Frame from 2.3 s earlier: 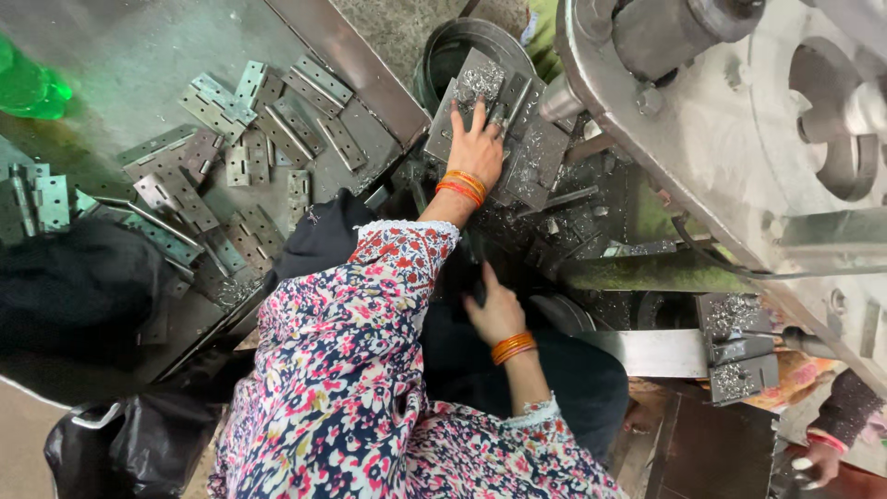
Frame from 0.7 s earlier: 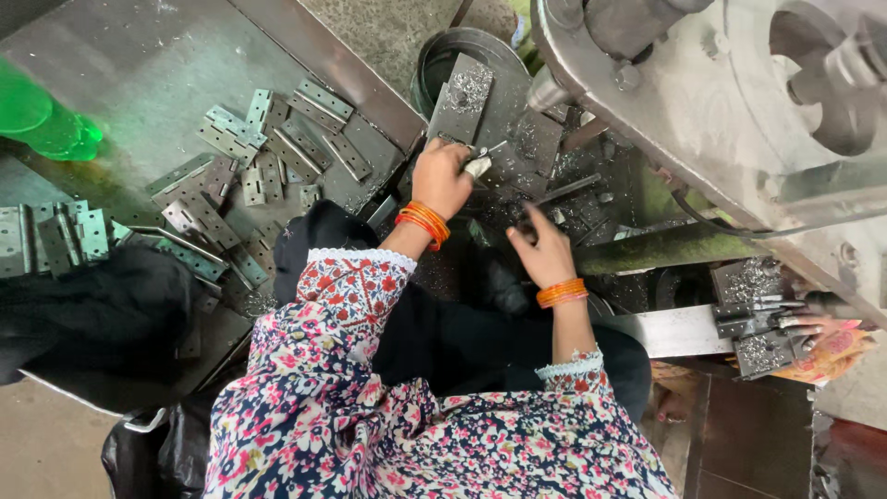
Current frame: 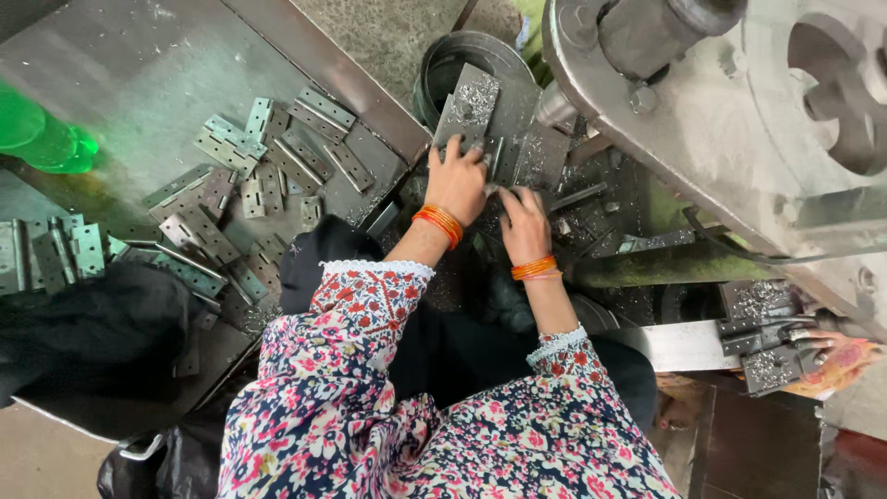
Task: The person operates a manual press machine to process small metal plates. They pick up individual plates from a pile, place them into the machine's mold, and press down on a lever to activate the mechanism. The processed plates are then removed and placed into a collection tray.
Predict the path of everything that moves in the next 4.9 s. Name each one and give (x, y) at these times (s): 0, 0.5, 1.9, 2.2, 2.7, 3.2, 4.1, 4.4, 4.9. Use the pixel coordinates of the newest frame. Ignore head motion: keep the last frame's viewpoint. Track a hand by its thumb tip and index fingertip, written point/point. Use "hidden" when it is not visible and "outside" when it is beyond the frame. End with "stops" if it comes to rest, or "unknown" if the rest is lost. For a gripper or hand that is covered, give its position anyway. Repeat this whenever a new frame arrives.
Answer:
press lever with black handle: (504, 294) (486, 279) (467, 295) (486, 283) (472, 289) (474, 276) (485, 277) (487, 279) (494, 281)
steel hinge with holes: (495, 159) (493, 144) (506, 119) (506, 112) (509, 100) stops
steel hinge with holes: (269, 259) (269, 259) (269, 259) (269, 259) (269, 259) (257, 262) (293, 222) (483, 164) (505, 161)
left hand: (483, 188)/(480, 170) (484, 182)/(479, 175) (486, 162)/(483, 154) (490, 160)/(486, 150) (488, 151)/(486, 127) (273, 262)/(264, 246) (293, 225)/(304, 215) (471, 182)/(485, 171) (485, 200)/(485, 183)
right hand: (506, 213)/(503, 188) (477, 306)/(499, 263) (455, 322)/(478, 282) (481, 306)/(498, 265) (464, 311)/(483, 268) (474, 294)/(488, 253) (478, 296)/(493, 255) (481, 302)/(497, 258) (485, 306)/(500, 257)

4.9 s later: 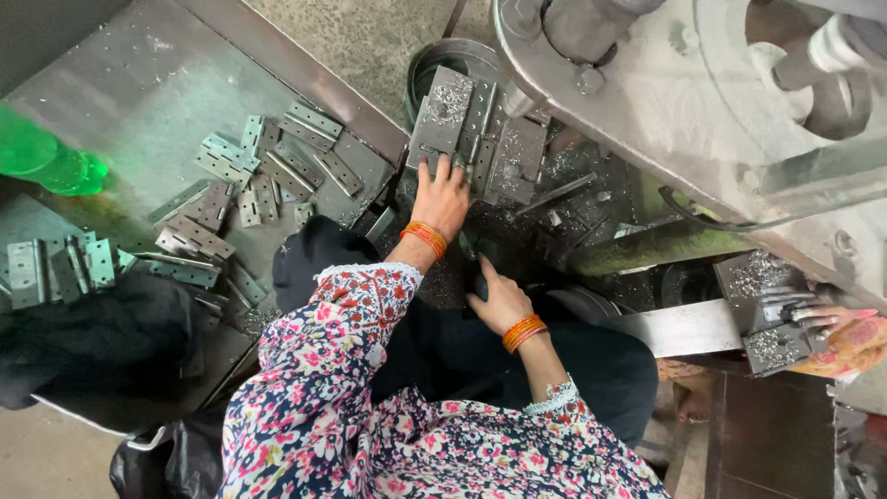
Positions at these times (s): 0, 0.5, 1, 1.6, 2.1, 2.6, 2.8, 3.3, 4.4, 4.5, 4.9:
press lever with black handle: (477, 274) (465, 284) (468, 278) (467, 280) (469, 273) (460, 279) (467, 269) (467, 268) (451, 296) (450, 289) (473, 272)
steel hinge with holes: (475, 157) (472, 141) (469, 141) (467, 131) (471, 123) (471, 112) (469, 118) (475, 119) (475, 111) (475, 106) (475, 132)
left hand: (463, 197)/(464, 181) (460, 180)/(457, 175) (461, 179)/(458, 175) (462, 171)/(459, 169) (463, 159)/(460, 155) (463, 158)/(459, 150) (461, 167)/(456, 162) (470, 163)/(464, 154) (467, 153)/(463, 143) (466, 153)/(462, 146) (466, 174)/(462, 164)
right hand: (470, 300)/(483, 252) (458, 310)/(475, 262) (463, 303)/(481, 260) (462, 300)/(479, 260) (465, 294)/(478, 254) (455, 300)/(473, 259) (461, 288)/(477, 249) (459, 287)/(479, 245) (445, 314)/(464, 274) (447, 314)/(465, 273) (468, 291)/(485, 250)

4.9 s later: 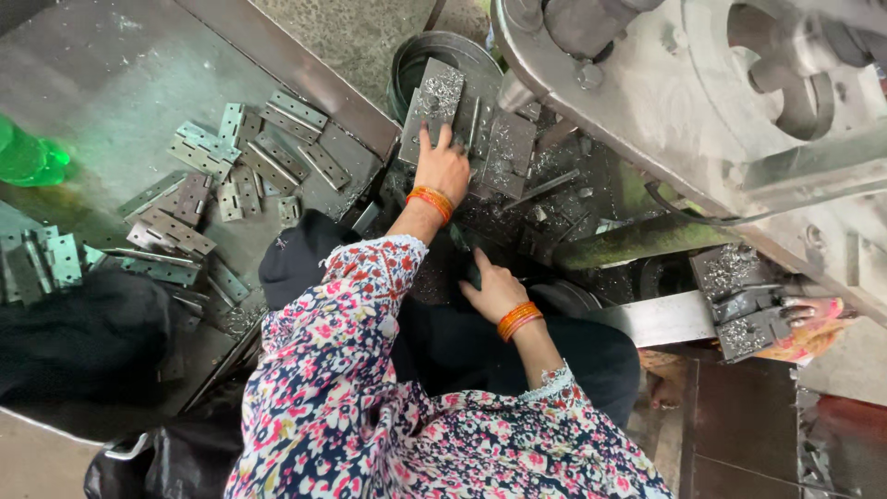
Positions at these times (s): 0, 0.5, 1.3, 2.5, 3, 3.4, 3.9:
press lever with black handle: (470, 266) (472, 269) (481, 282) (465, 270) (452, 281) (447, 289) (458, 277)
steel hinge with holes: (474, 126) (465, 156) (498, 152) (466, 127) (468, 121) (472, 111) (474, 103)
left hand: (462, 168)/(457, 158) (453, 194)/(450, 184) (455, 149)/(450, 127) (458, 164)/(455, 160) (460, 154)/(456, 151) (460, 149)/(456, 146) (464, 145)/(461, 133)
right hand: (463, 285)/(480, 244) (463, 284)/(478, 243) (521, 174)/(533, 159) (459, 291)/(475, 248) (449, 308)/(468, 262) (440, 308)/(457, 264) (453, 298)/(467, 254)

